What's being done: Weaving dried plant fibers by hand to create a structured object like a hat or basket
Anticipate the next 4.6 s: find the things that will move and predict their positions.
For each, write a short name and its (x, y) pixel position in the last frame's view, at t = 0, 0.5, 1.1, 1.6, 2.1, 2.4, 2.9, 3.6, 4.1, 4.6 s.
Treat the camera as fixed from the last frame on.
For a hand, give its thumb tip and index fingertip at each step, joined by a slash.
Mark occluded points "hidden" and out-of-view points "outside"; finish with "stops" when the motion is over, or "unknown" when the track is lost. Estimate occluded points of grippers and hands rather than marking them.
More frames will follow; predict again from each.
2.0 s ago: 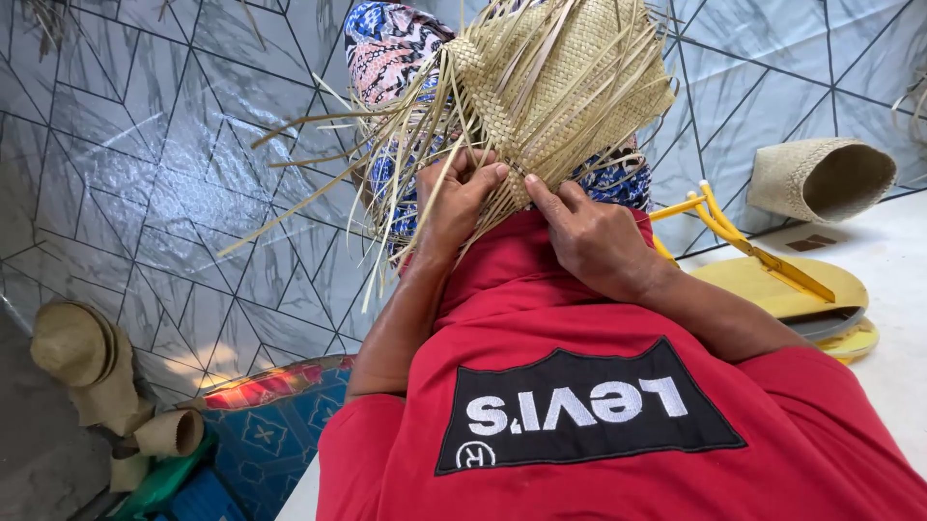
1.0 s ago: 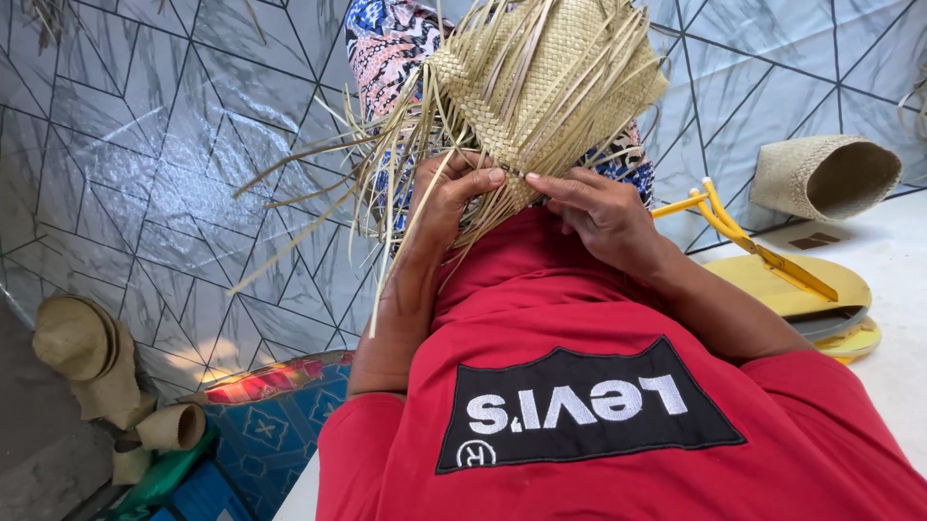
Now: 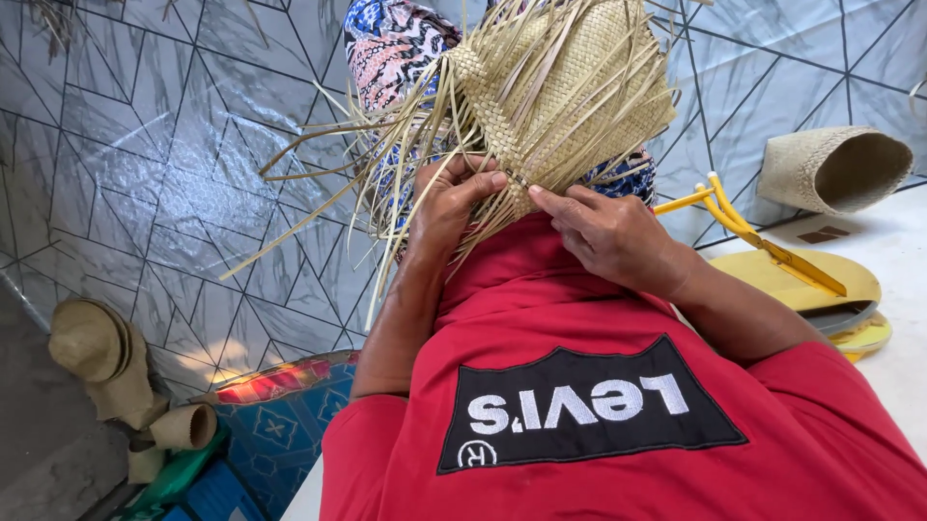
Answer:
woven straw piece with loose strands: (553, 94) (554, 93) (542, 92) (532, 87) (534, 86) (536, 73) stops
right hand: (559, 218)/(529, 192) (556, 225)/(528, 186) (564, 209)/(527, 184) (567, 192)/(533, 178) (565, 193)/(536, 181) (570, 192)/(539, 176) (581, 187)/(543, 170) (572, 190)/(538, 173) stops

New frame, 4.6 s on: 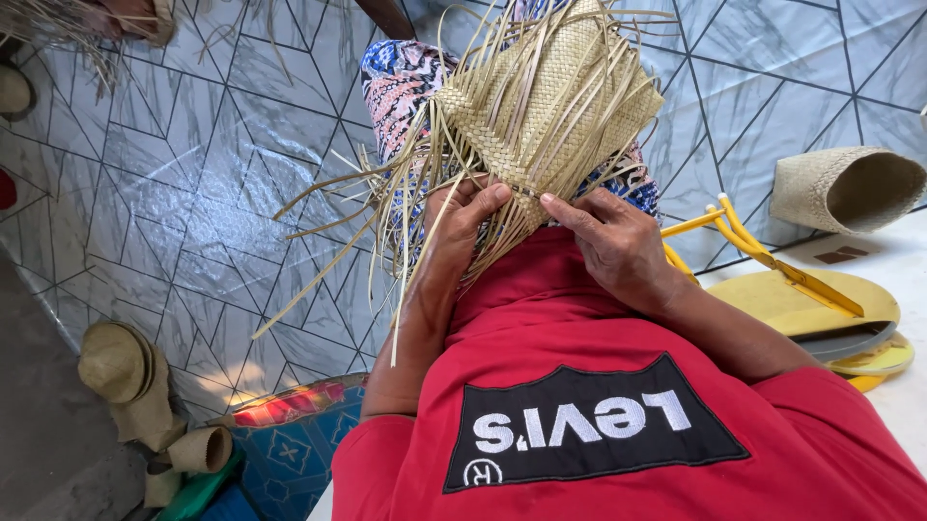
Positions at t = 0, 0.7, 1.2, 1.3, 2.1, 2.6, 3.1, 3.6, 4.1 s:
left hand: (505, 189)/(503, 187) (508, 190)/(505, 187) (507, 188)/(504, 187) (510, 191)/(507, 190) (507, 174)/(494, 188) (503, 228)/(515, 215) (506, 204)/(523, 205) (489, 387)/(501, 389) (509, 217)/(517, 221)
right hand: (574, 215)/(539, 200) (572, 214)/(539, 200) (572, 200)/(540, 194) (569, 194)/(538, 195) (547, 205)/(532, 201) (574, 205)/(566, 190) (563, 208)/(555, 194) (557, 198)/(549, 188) (563, 200)/(556, 188)

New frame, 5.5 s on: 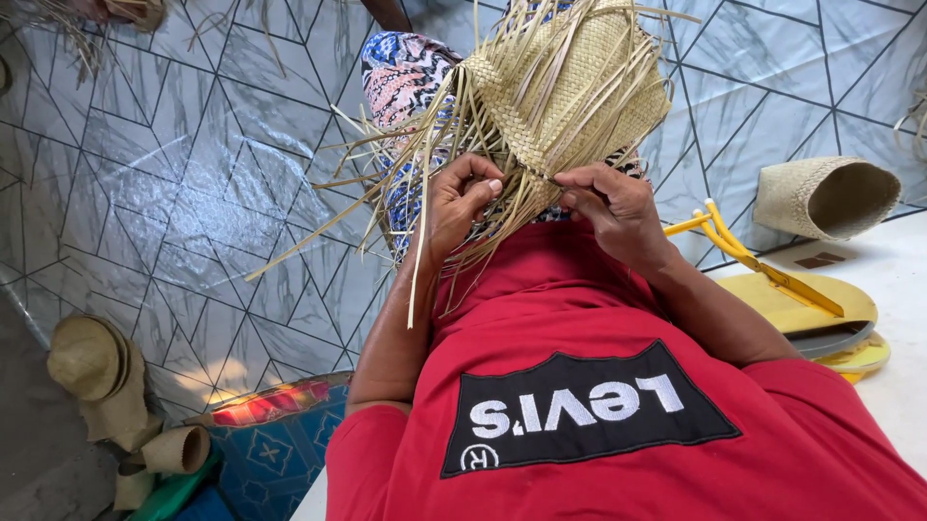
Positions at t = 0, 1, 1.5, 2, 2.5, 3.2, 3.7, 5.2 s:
woven straw piece with loose strands: (562, 93) (561, 91) (563, 92) (570, 97) (572, 100) (577, 108) (567, 101) (561, 95)
thin metal weaving needle: hidden hidden hidden hidden (531, 178) (552, 191) hidden (639, 223)
left hand: (498, 186)/(500, 177) (509, 177)/(529, 154) (526, 176)/(519, 170) (521, 174)/(515, 152) (519, 169)/(506, 178) (521, 173)/(507, 181) (494, 132)/(492, 159) (478, 135)/(499, 155)
right hand: (567, 192)/(560, 180) (561, 195)/(555, 185) (562, 195)/(552, 185) (559, 199)/(546, 185) (577, 203)/(544, 186) (590, 217)/(564, 199) (617, 233)/(593, 220) (656, 240)/(647, 230)

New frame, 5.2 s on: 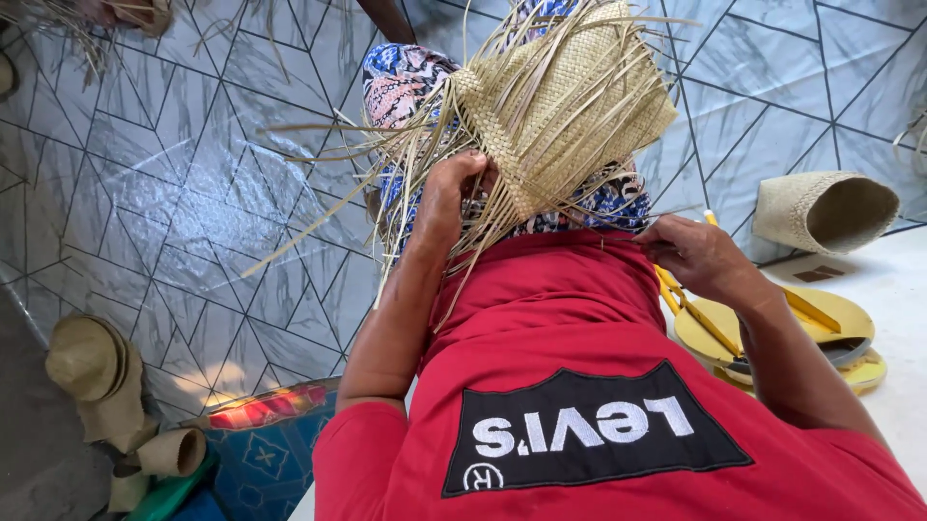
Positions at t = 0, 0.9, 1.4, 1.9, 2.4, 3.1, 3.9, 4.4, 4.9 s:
woven straw piece with loose strands: (556, 116) (549, 109) (540, 110) (544, 112) (542, 114) (547, 110) (546, 127) (531, 118) (538, 117)
thin metal weaving needle: (634, 239) (656, 193) (620, 209) hidden hidden hidden hidden (538, 107) (537, 108)
left hand: (474, 153)/(495, 172) (495, 152)/(497, 167) (487, 146)/(492, 168) (492, 140)/(500, 165) (483, 164)/(492, 184) (508, 197)/(488, 178) (489, 194)/(493, 149) (495, 165)/(481, 139) (508, 172)/(501, 142)
right hand: (651, 256)/(642, 246) (658, 211)/(660, 206) (629, 226)/(611, 212) (626, 291)/(612, 285) (528, 194)/(555, 193) (532, 188)/(543, 184) (560, 164)/(554, 160) (533, 110)/(539, 93) (529, 114)/(534, 107)

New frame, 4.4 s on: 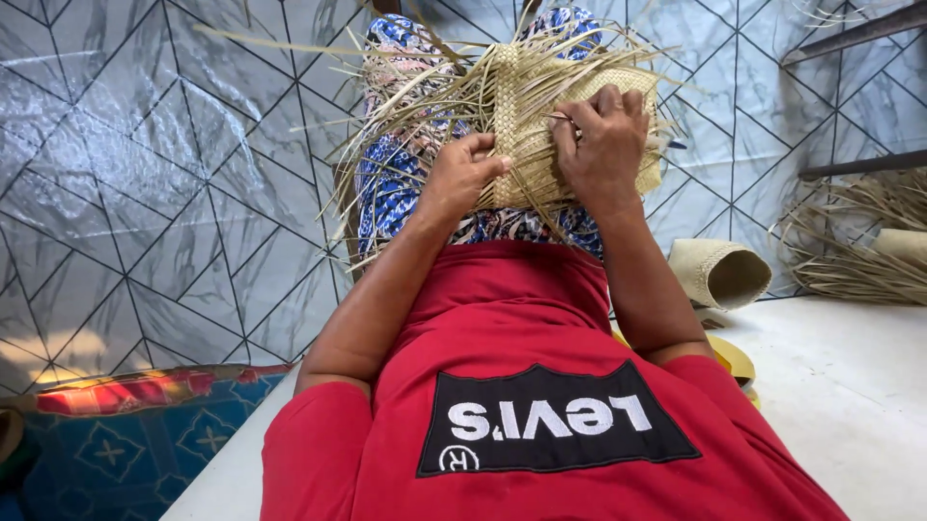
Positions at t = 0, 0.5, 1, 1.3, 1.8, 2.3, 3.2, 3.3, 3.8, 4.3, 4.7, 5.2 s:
woven straw piece with loose strands: (553, 127) (561, 128) (566, 127) (565, 130) (564, 129) (566, 130) (577, 129) (578, 129) (581, 127) (583, 127) (586, 130) (587, 119)
thin metal weaving needle: (562, 119) (564, 119) (558, 113) (553, 116) (560, 121) (556, 139) (557, 188) (557, 188) (557, 191) (561, 190) hidden hidden
left hand: (512, 163)/(495, 136) (517, 173)/(516, 143) (518, 131)/(524, 159) (516, 167)/(513, 156) (513, 171)/(513, 155) (510, 171)/(510, 162) (523, 144)/(521, 145) (524, 144)/(522, 146) (532, 152)/(524, 151) (536, 155)/(528, 165) (528, 187)/(524, 172) (533, 180)/(524, 153)
right hand: (557, 120)/(565, 106) (556, 122)/(561, 117) (541, 113)/(556, 116) (540, 117)/(553, 123) (540, 124)/(568, 138) (534, 143)/(557, 145) (536, 185)/(543, 189) (540, 183)/(546, 187) (539, 188)/(548, 192) (542, 187)/(549, 185) (579, 254)/(562, 238) (675, 221)/(692, 193)

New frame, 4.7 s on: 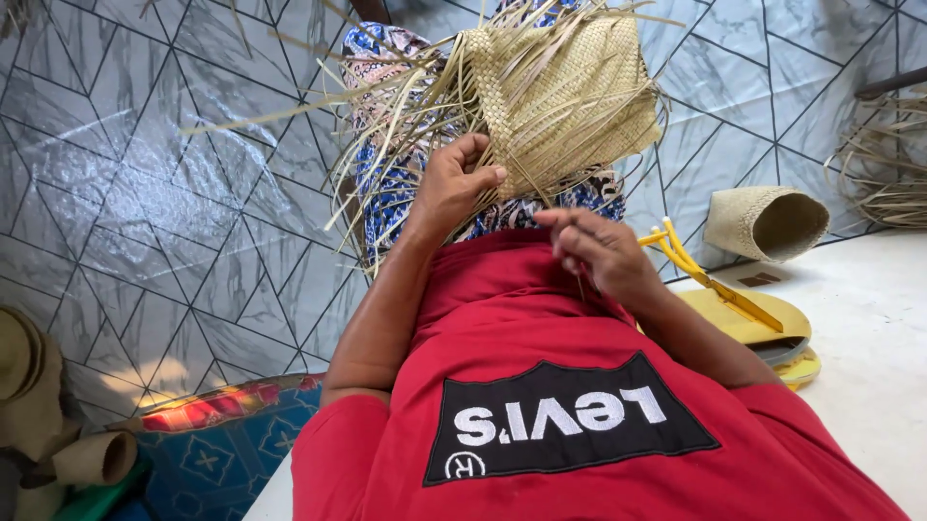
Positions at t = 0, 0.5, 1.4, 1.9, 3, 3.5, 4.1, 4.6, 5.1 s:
thin metal weaving needle: hidden hidden (533, 168) (530, 176) (524, 170) (521, 178) (524, 181) (525, 189) (521, 188)
left hand: (505, 172)/(499, 156) (511, 164)/(497, 136) (509, 166)/(498, 138) (521, 160)/(512, 157) (506, 180)/(500, 169) (510, 177)/(503, 179) (512, 187)/(503, 188) (511, 179)/(506, 190) (505, 183)/(501, 189)
right hand: (566, 233)/(547, 219) (654, 185)/(663, 153) (552, 201)/(536, 172) (554, 206)/(535, 184) (542, 197)/(524, 172) (553, 204)/(526, 185) (549, 203)/(532, 189) stops

